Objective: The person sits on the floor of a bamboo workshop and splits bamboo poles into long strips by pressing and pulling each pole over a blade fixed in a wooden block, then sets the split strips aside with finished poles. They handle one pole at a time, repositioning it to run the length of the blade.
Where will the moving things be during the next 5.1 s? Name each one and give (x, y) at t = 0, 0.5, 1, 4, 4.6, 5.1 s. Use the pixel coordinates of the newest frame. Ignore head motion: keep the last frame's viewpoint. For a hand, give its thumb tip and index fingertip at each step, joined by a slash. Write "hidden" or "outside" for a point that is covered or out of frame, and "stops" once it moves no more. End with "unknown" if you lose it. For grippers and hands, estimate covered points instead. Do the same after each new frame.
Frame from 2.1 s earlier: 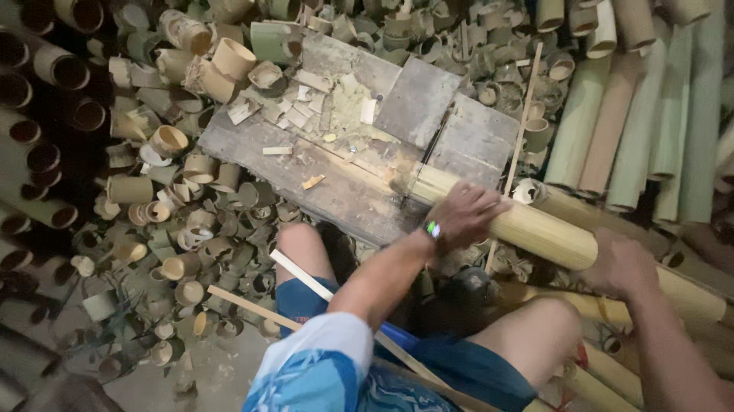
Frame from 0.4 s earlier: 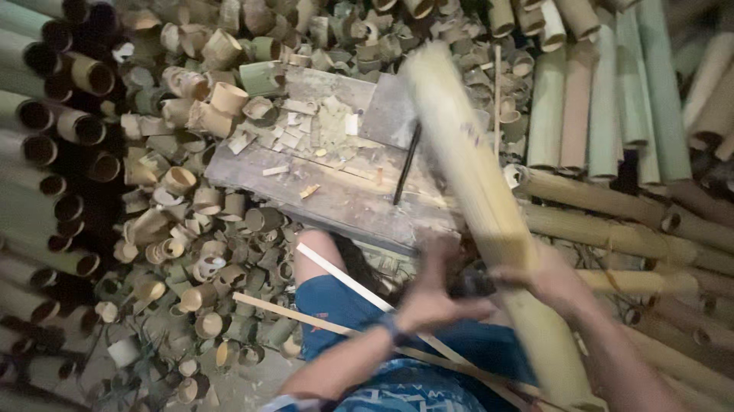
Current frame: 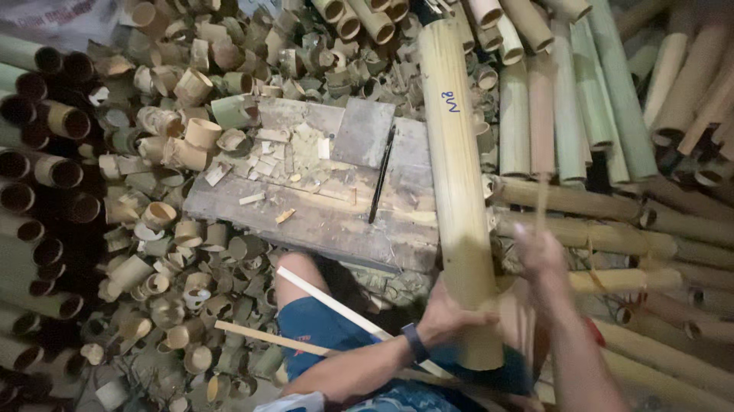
pale bamboo pole with blue writing: (461, 195) (390, 100) (351, 141) hidden hidden hidden
pale yellow bamboo pole: hidden hidden hidden (684, 409) (499, 260) (430, 293)
thin tan bamboo measuring strip: (541, 212) (651, 204) (631, 216) (580, 405) (514, 343) (436, 270)
left hand: (494, 317)/(480, 269) (394, 231)/(383, 186) (306, 269)/(310, 225) unknown
right hand: (519, 231)/(520, 239) (589, 285)/(593, 299) (578, 296)/(578, 307) (621, 381)/(618, 377) outside/(650, 392) (486, 293)/(485, 281)

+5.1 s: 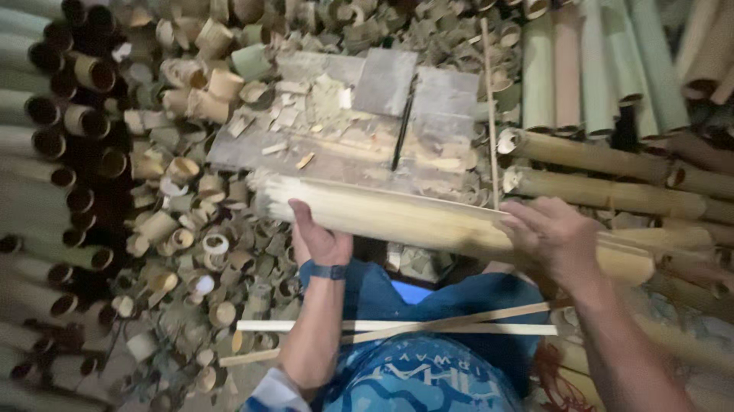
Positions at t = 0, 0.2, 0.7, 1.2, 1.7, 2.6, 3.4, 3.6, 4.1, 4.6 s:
pale yellow bamboo pole: (453, 227) (453, 229) (452, 246) (437, 257) (571, 188) (550, 162) (551, 158) (551, 156) (571, 183) (567, 239)
thin tan bamboo measuring strip: (459, 206) (449, 220) (452, 240) (437, 254) (570, 173) hidden hidden hidden hidden hidden
left hand: (290, 205)/(312, 185) (291, 200)/(309, 186) (298, 211)/(309, 201) (286, 216)/(304, 204) (468, 199)/(476, 171) (482, 173)/(487, 136) (475, 157)/(479, 134) (474, 152)/(480, 124) (429, 141)/(401, 127) (382, 139)/(377, 139)
right hand: (511, 222)/(511, 210) (480, 232)/(473, 219) (474, 252)/(478, 250) (461, 273)/(468, 244) (568, 221)/(573, 186) (559, 193)/(567, 163) (560, 190)/(567, 162) (558, 191)/(567, 160) (561, 210)/(574, 181) (555, 260)/(557, 220)

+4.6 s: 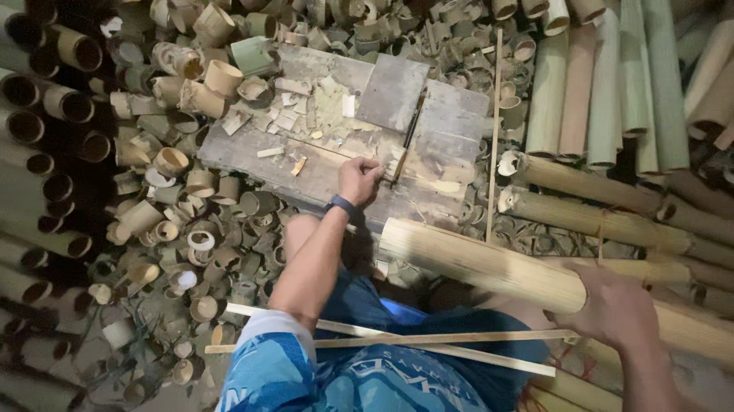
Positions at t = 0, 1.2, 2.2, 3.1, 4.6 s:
pale yellow bamboo pole: (562, 291) (538, 269) (525, 282) (554, 222) (545, 210)
thin tan bamboo measuring strip: hidden hidden (528, 284) (558, 214) (548, 186)
left hand: (387, 160)/(382, 158) (367, 178)/(361, 164) (380, 214)/(367, 202) (500, 172)/(493, 171) (467, 206)/(483, 167)
right hand: (548, 311)/(555, 268) (520, 294)/(533, 253) (521, 284)/(496, 271) (559, 255)/(579, 208) (564, 242)/(569, 215)

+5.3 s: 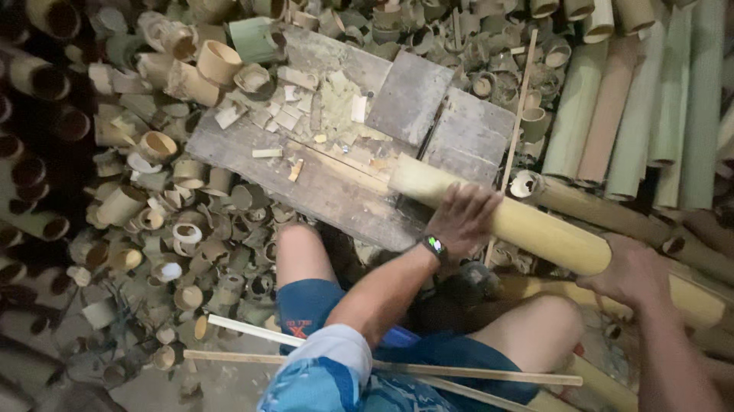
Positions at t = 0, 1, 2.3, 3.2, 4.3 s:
pale yellow bamboo pole: (562, 243) (565, 235) (498, 251) (609, 94) hidden
thin tan bamboo measuring strip: hidden hidden (523, 245) outside outside
left hand: (483, 223)/(496, 194) (488, 208)/(501, 183) (148, 202)/(131, 198) (600, 196)/(588, 167) (469, 358)/(477, 342)
right hand: (577, 285)/(595, 251) (576, 273)/(595, 239) (502, 303)/(527, 260) (680, 394)/(664, 410) outside

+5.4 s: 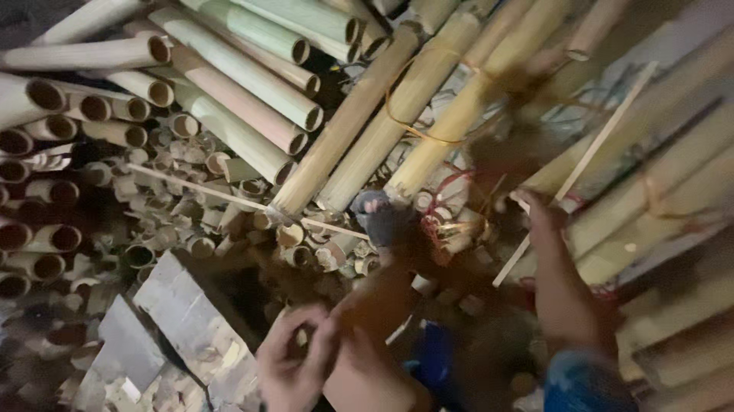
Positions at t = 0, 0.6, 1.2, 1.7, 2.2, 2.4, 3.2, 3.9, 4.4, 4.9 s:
pale bamboo pole with jagged end: (596, 143) (559, 357) outside outside outside hidden outside outside (264, 273) (217, 285)
thin tan bamboo measuring strip: (576, 174) (509, 244) (364, 379) (418, 385) outside outside (162, 396) (121, 362) (255, 231) (230, 233)
left hand: (330, 326)/(322, 314) (460, 338)/(480, 325) outside outside outside outside/(188, 399) outside outside (231, 329)/(244, 313) (237, 304)/(180, 307)
right hand: (523, 188)/(536, 203) (620, 353)/(619, 321) (399, 389)/(386, 382) outside outside outside (196, 318)/(97, 265) (265, 304)/(147, 280) (332, 247)/(283, 216) (310, 225)/(285, 197)

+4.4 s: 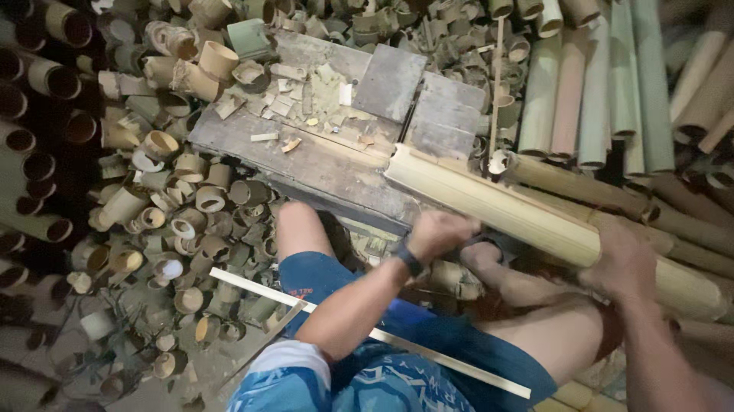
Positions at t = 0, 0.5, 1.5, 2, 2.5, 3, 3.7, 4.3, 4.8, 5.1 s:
pale bamboo pole with jagged end: (556, 232) (541, 209) (543, 195) (551, 190) (550, 188) (550, 186) (551, 184) (560, 216) (553, 287) (551, 299)
thin tan bamboo measuring strip: (556, 206) (545, 187) hidden hidden hidden hidden hidden hidden (539, 266) (541, 291)
left hand: (471, 210)/(463, 207) (470, 200)/(477, 167) (468, 176)/(476, 149) (472, 167)/(479, 140) (470, 179)/(482, 144) (473, 176)/(484, 142) (476, 165)/(480, 136) (429, 168)/(393, 149) (432, 206)/(413, 172) (402, 212)/(390, 201)
right hand: (582, 268)/(593, 230) (566, 240)/(577, 215) (578, 235)/(588, 210) (580, 235)/(595, 201) (579, 230)/(594, 191) (573, 223)/(581, 186) (570, 218)/(572, 178) (592, 263)/(605, 222) (599, 315)/(605, 303) (571, 335)/(592, 316)

